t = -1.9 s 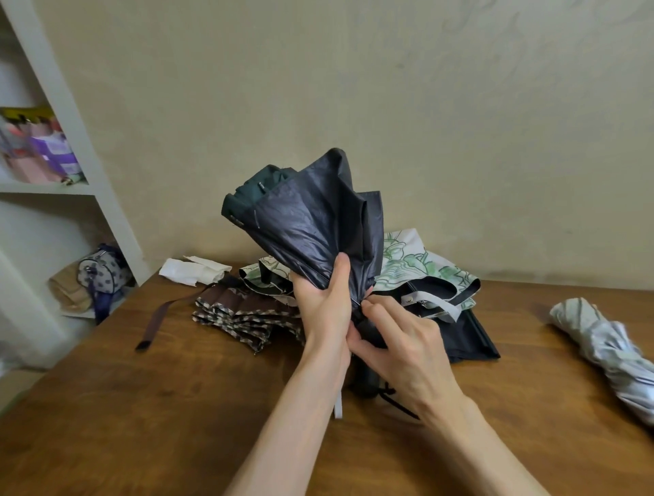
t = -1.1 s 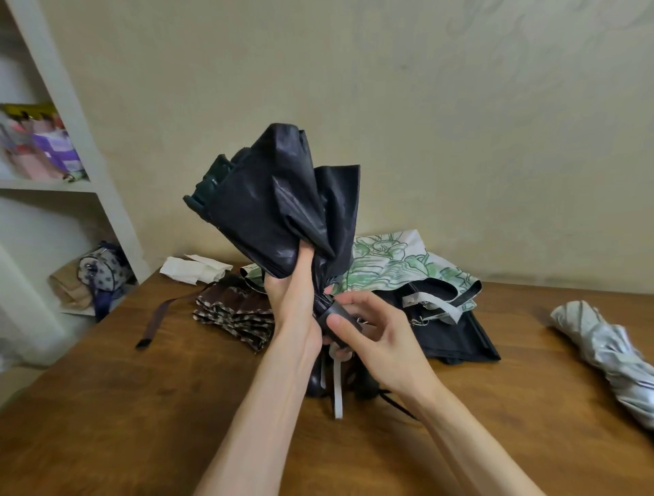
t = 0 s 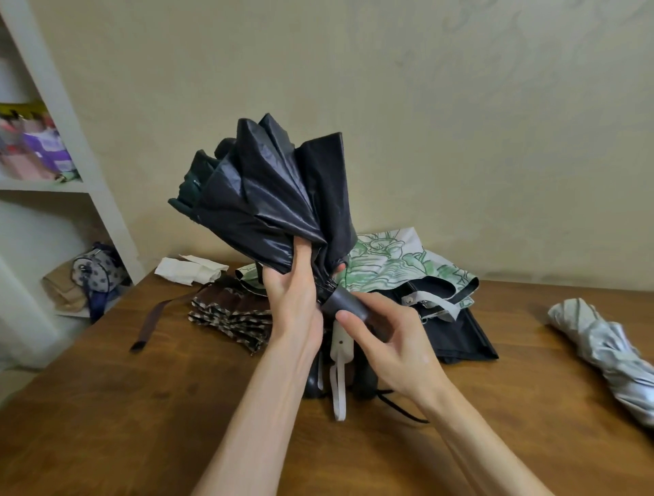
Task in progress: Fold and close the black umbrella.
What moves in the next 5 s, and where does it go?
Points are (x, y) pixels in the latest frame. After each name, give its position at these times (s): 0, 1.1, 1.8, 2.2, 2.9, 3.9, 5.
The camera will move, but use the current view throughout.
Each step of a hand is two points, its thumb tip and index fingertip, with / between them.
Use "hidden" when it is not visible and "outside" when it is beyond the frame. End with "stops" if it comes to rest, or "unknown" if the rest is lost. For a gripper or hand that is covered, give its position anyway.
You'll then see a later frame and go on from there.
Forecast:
black folding umbrella with dark green top: (276, 208) (305, 209) (302, 213) (305, 220) (294, 226) (283, 235) (290, 228)
left hand: (306, 233)/(294, 239) (333, 233)/(323, 227) (333, 251)/(325, 241) (315, 240)/(317, 243) (297, 253)/(290, 257) (288, 256)/(285, 266) (298, 252)/(295, 256)
right hand: (342, 312)/(337, 302) (347, 307)/(348, 285) (336, 322)/(359, 301) (347, 305)/(338, 314) (337, 316)/(330, 323) (318, 326)/(330, 304) (338, 319)/(337, 302)

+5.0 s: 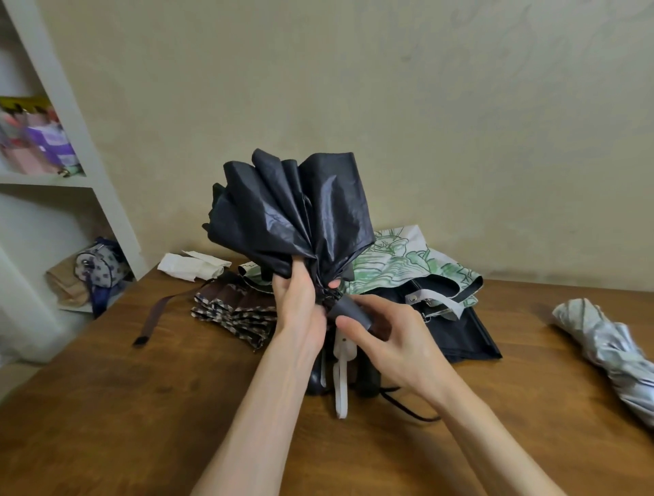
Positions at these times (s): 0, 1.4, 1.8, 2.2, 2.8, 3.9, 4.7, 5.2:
black folding umbrella with dark green top: (294, 225) (310, 223) (311, 223) (308, 214) (326, 221) (320, 234) (317, 232) (321, 224)
left hand: (302, 249)/(299, 253) (329, 250)/(319, 247) (329, 250)/(316, 242) (338, 242)/(318, 238) (358, 248)/(344, 246) (347, 251)/(325, 252) (330, 249)/(321, 251) (348, 244)/(337, 244)
right hand: (342, 316)/(341, 300) (346, 309)/(351, 316) (348, 300)/(344, 305) (343, 299)/(345, 290) (363, 288)/(360, 308) (348, 291)/(355, 311) (350, 350)/(351, 298) (350, 322)/(353, 310)

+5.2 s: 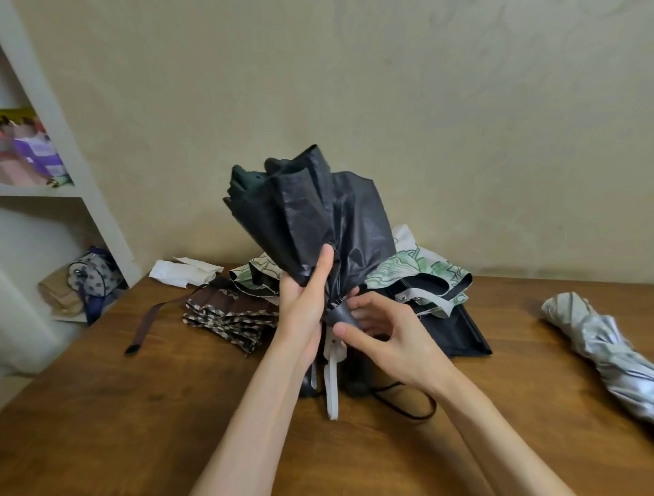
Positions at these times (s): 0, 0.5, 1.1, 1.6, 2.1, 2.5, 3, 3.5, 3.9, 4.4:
black folding umbrella with dark green top: (307, 227) (338, 255) (395, 259) (424, 277) (373, 269) (375, 271) (357, 270) (334, 262) (336, 259) (309, 264)
left hand: (333, 246)/(324, 246) (388, 276)/(335, 255) (409, 345)/(365, 278) (416, 314)/(382, 312) (399, 330)/(353, 300) (389, 309)/(366, 310) (367, 308)/(368, 368) (315, 292)/(331, 357) (312, 288)/(318, 358) (325, 304)/(307, 323)
right hand: (337, 324)/(341, 312) (425, 247)/(448, 240) (379, 255)/(388, 252) (459, 246)/(429, 243) (383, 255)/(393, 248) (380, 277)/(390, 258) (380, 257)/(404, 230) (370, 277)/(409, 240) (408, 285)/(422, 295) (420, 253)/(410, 250)

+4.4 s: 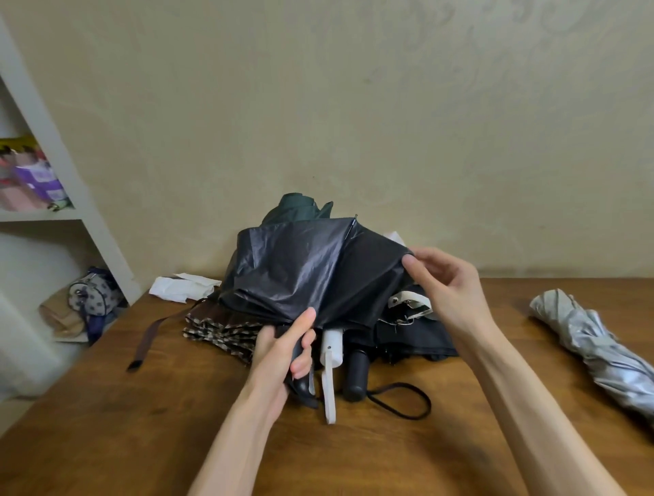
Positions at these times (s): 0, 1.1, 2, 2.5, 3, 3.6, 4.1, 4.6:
black folding umbrella with dark green top: (301, 274) (338, 260) (302, 262) (305, 262) (285, 260) (288, 253) (311, 247) (299, 257)
left hand: (318, 312)/(303, 331) (334, 307)/(348, 342) (274, 293)/(306, 324) (292, 296)/(307, 319) (291, 301)/(298, 321) (297, 300)/(315, 310) (289, 290)/(313, 346) (286, 295)/(292, 326)
right hand: (406, 258)/(397, 256) (372, 270)/(375, 268) (408, 273)/(415, 280) (381, 276)/(379, 273) (373, 268)/(380, 291) (313, 264)/(306, 254) (363, 264)/(380, 225) (385, 269)/(407, 266)

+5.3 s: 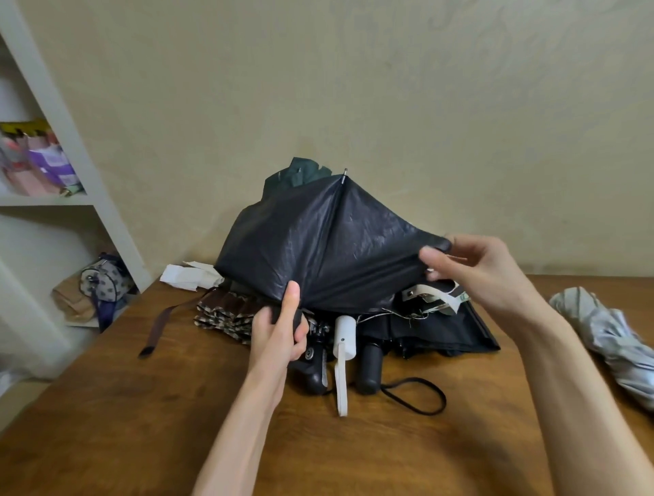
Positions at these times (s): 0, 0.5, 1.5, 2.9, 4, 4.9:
black folding umbrella with dark green top: (312, 248) (298, 242) (298, 242) (327, 246) (319, 243) (327, 259)
left hand: (294, 284)/(295, 309) (286, 282)/(295, 314) (294, 284)/(303, 321) (330, 299)/(326, 320) (344, 299)/(335, 326) (334, 303)/(329, 324)
right hand: (423, 253)/(424, 263) (391, 256)/(402, 245) (406, 258)/(393, 248) (375, 210)/(398, 202) (324, 230)/(356, 227) (294, 210)/(298, 184)

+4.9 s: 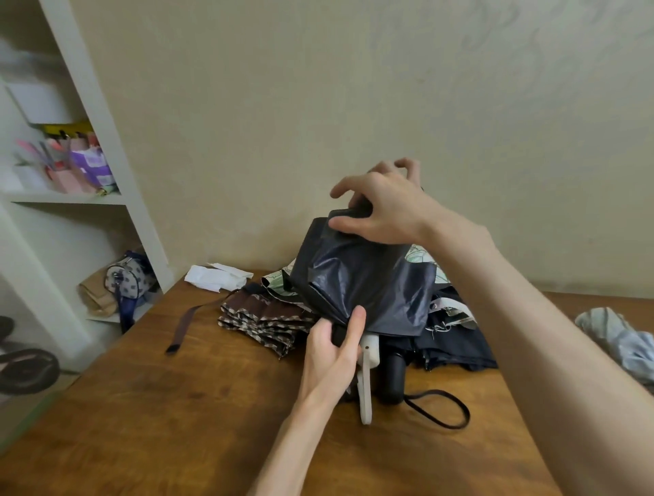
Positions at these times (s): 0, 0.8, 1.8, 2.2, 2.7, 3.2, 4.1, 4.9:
black folding umbrella with dark green top: (358, 268) (357, 268) (344, 258) (335, 244) (316, 247) (315, 250) (308, 244) (326, 251)
left hand: (363, 311)/(356, 331) (365, 312)/(357, 333) (342, 298)/(338, 324) (322, 289)/(337, 346) (296, 287)/(306, 341) (293, 287)/(305, 340) (290, 286)/(314, 333) (358, 311)/(341, 324)
right hand: (328, 218)/(331, 194) (316, 199)/(326, 190) (385, 180)/(384, 174) (379, 256)/(427, 244) (403, 271)/(410, 256) (414, 257)/(407, 261) (397, 273)/(395, 270) (334, 245)/(322, 248)

